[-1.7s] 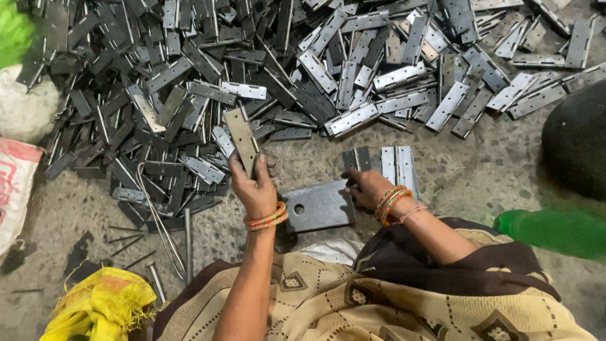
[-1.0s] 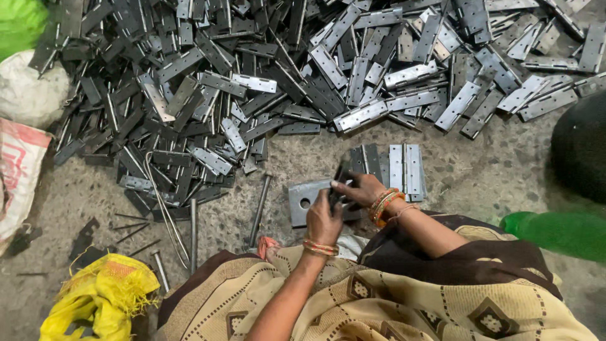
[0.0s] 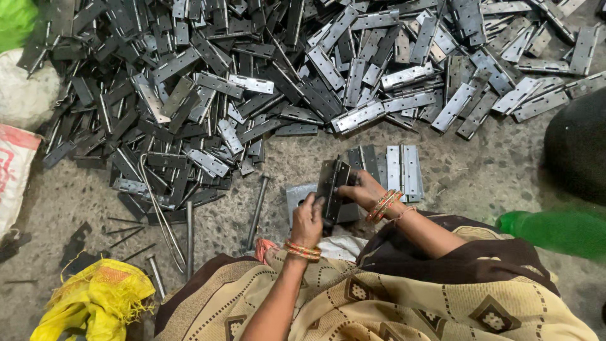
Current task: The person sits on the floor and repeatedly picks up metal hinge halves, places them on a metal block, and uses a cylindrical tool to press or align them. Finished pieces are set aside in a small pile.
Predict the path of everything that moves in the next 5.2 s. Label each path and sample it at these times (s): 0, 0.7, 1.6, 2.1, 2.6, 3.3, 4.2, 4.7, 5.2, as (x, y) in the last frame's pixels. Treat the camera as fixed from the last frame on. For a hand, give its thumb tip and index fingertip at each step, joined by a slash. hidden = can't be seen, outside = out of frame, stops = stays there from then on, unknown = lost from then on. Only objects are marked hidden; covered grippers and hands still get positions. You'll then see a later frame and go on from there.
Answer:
dark steel hinge: (332, 191) (314, 186) (332, 185) (325, 186) (330, 189) (329, 190) (407, 167) (419, 164) (419, 164)
long steel bolt: (257, 211) (257, 211) (263, 202) (229, 159) (313, 187) (278, 180) (257, 203) (260, 205) (263, 208)
left hand: (321, 199)/(319, 203) (290, 188)/(284, 181) (259, 225)/(254, 222) (229, 189)/(232, 188) (296, 211)/(285, 196) (281, 210)/(266, 190) (259, 217)/(257, 215) (271, 183)/(263, 173) (253, 133)/(252, 127)
right hand: (339, 191)/(337, 188) (342, 173)/(342, 172) (340, 187)/(334, 176) (329, 189)/(321, 177) (333, 189)/(321, 177) (332, 188)/(322, 178) (404, 153)/(408, 134) (383, 173)/(376, 159) (366, 196)/(361, 180)

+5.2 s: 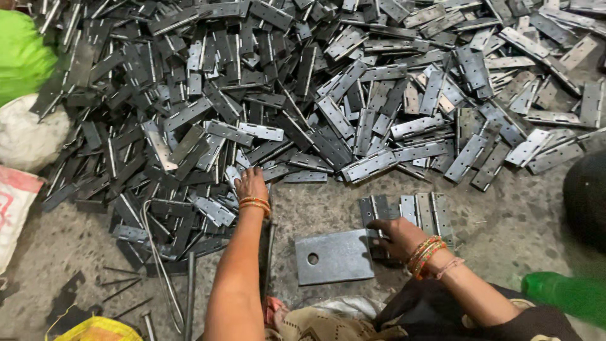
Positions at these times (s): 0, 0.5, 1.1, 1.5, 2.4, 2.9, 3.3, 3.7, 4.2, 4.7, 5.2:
steel hinge with brass-tinted leaf: (271, 173) (282, 186) (248, 208) (321, 242) (326, 241) (341, 238) (339, 244) (337, 242) (332, 239) (329, 244) (329, 244)
long steel bolt: (268, 258) (268, 258) (268, 258) (268, 258) (268, 258) (268, 258) (268, 258) (268, 258) (267, 249) (184, 229) (325, 249)
left hand: (258, 174)/(257, 167) (285, 193)/(281, 192) (264, 218)/(256, 211) (313, 257)/(307, 248) (328, 253)/(319, 249) (335, 256)/(329, 247) (327, 252)/(328, 248) (322, 246)/(319, 240) (267, 265)/(258, 259) (219, 249)/(220, 240) (321, 264)/(313, 267)
right hand: (376, 242)/(371, 224) (368, 235)/(362, 221) (364, 227)/(356, 214) (361, 230)/(353, 219) (341, 241)/(345, 234) (337, 240)/(341, 222) (344, 242)/(343, 236) (342, 236)/(343, 218) (349, 235)/(344, 217) (353, 208)/(350, 192) (353, 219)/(356, 198)

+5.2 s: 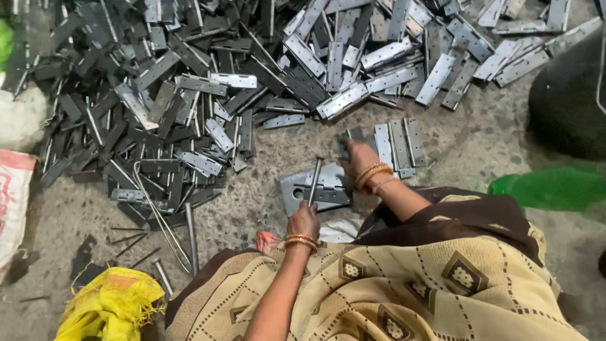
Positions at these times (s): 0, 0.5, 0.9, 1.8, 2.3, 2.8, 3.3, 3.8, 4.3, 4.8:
steel hinge with brass-tinted leaf: (320, 189) (334, 178) (341, 161) (328, 170) (325, 168) (332, 170) (329, 166) stops
long steel bolt: (313, 188) (276, 184) (275, 199) (295, 187) (195, 141) (314, 181) outside (301, 171) (299, 180) (141, 155)
left hand: (314, 207)/(308, 211) (287, 202)/(289, 211) (288, 209)/(290, 213) (307, 204)/(296, 189) (236, 172)/(228, 151) (315, 195)/(308, 180) (168, 231)/(138, 206) (304, 183)/(299, 171) (303, 200)/(292, 183) (224, 196)/(217, 172)
right hand: (340, 161)/(342, 140) (350, 179)/(361, 159) (347, 152)/(344, 143) (326, 170)/(323, 160) (323, 166)/(320, 156) (325, 168)/(321, 161) (328, 165)/(323, 155) (331, 167)/(325, 157) (331, 166)/(326, 157) (333, 163)/(328, 153)

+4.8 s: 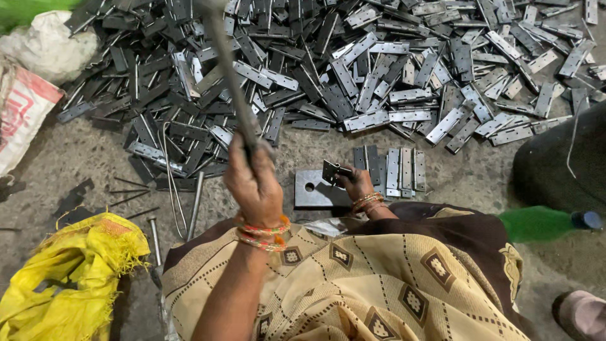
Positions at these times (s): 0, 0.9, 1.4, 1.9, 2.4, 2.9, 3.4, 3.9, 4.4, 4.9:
steel hinge with brass-tinted leaf: (336, 174) (334, 176) (338, 180) (334, 178) (336, 178) (339, 180) (335, 183) (303, 180) (302, 153) (307, 174)
long steel bolt: (233, 81) (161, 71) (321, 175) (281, 163) (291, 138) (321, 176) (250, 183) (248, 177) stops
left hand: (259, 153)/(258, 133) (237, 158)/(235, 136) (308, 195)/(306, 188) (300, 189)/(295, 171) (286, 177)/(287, 173) (310, 202)/(306, 195) (255, 194)/(256, 196) (299, 196)/(301, 186) (304, 167)/(303, 157) (298, 187)/(298, 183)
right hand: (335, 175)/(333, 165) (334, 179)/(331, 170) (334, 181)/(330, 169) (336, 181)/(332, 170) (338, 181)/(333, 170) (337, 181)/(334, 170) (346, 172)/(347, 174) (309, 180)/(317, 170) (308, 156)/(313, 148) (311, 176)/(321, 163)

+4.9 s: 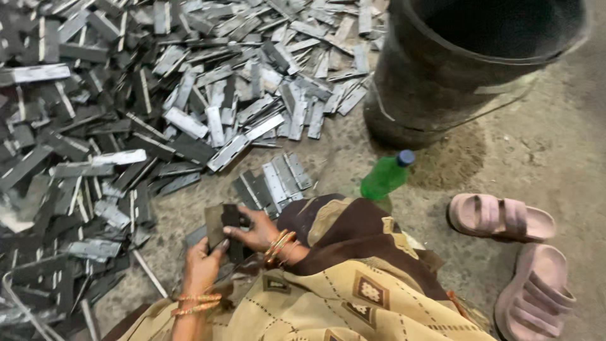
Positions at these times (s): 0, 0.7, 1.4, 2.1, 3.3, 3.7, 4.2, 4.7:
steel hinge with brass-tinted leaf: (224, 227) (201, 237) (213, 235) (216, 237) (229, 239) (234, 241) (233, 233) (233, 230)
stack of steel hinges: hidden hidden (316, 168) (315, 162) (301, 175) (300, 176) (308, 163) outside
left hand: (224, 244)/(223, 239) (207, 239)/(208, 237) (218, 239)/(215, 236) (221, 240)/(221, 236) (234, 245)/(236, 242) (239, 247)/(240, 244) (237, 238)/(238, 235) (238, 236)/(239, 234)
right hand: (226, 229)/(230, 210) (316, 168)/(332, 158) (310, 175)/(328, 166) (306, 172)/(326, 165) (291, 179)/(312, 162) (287, 177)/(309, 160) (302, 151)/(315, 142) outside

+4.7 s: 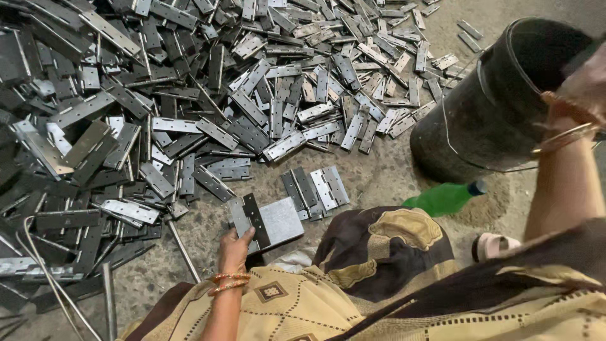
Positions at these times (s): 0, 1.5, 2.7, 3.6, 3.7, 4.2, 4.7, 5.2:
steel hinge with brass-tinted leaf: (248, 223) (268, 226) (271, 223) (278, 225) (277, 226) (270, 223) stops
stack of dark hinges: (301, 191) (301, 191) (301, 191) (306, 187) (305, 187) (318, 174) hidden hidden
left hand: (252, 230)/(251, 228) (269, 233)/(265, 232) (271, 230)/(266, 227) (277, 232)/(272, 229) (276, 233)/(271, 230) (270, 230)/(263, 229) stops
right hand: (546, 61)/(596, 37) (329, 195)/(343, 192) (448, 109)/(463, 94) (311, 198)/(324, 187) (313, 195)/(322, 186) (331, 168)/(333, 167) (528, 79)/(535, 71) (331, 175)/(345, 159)

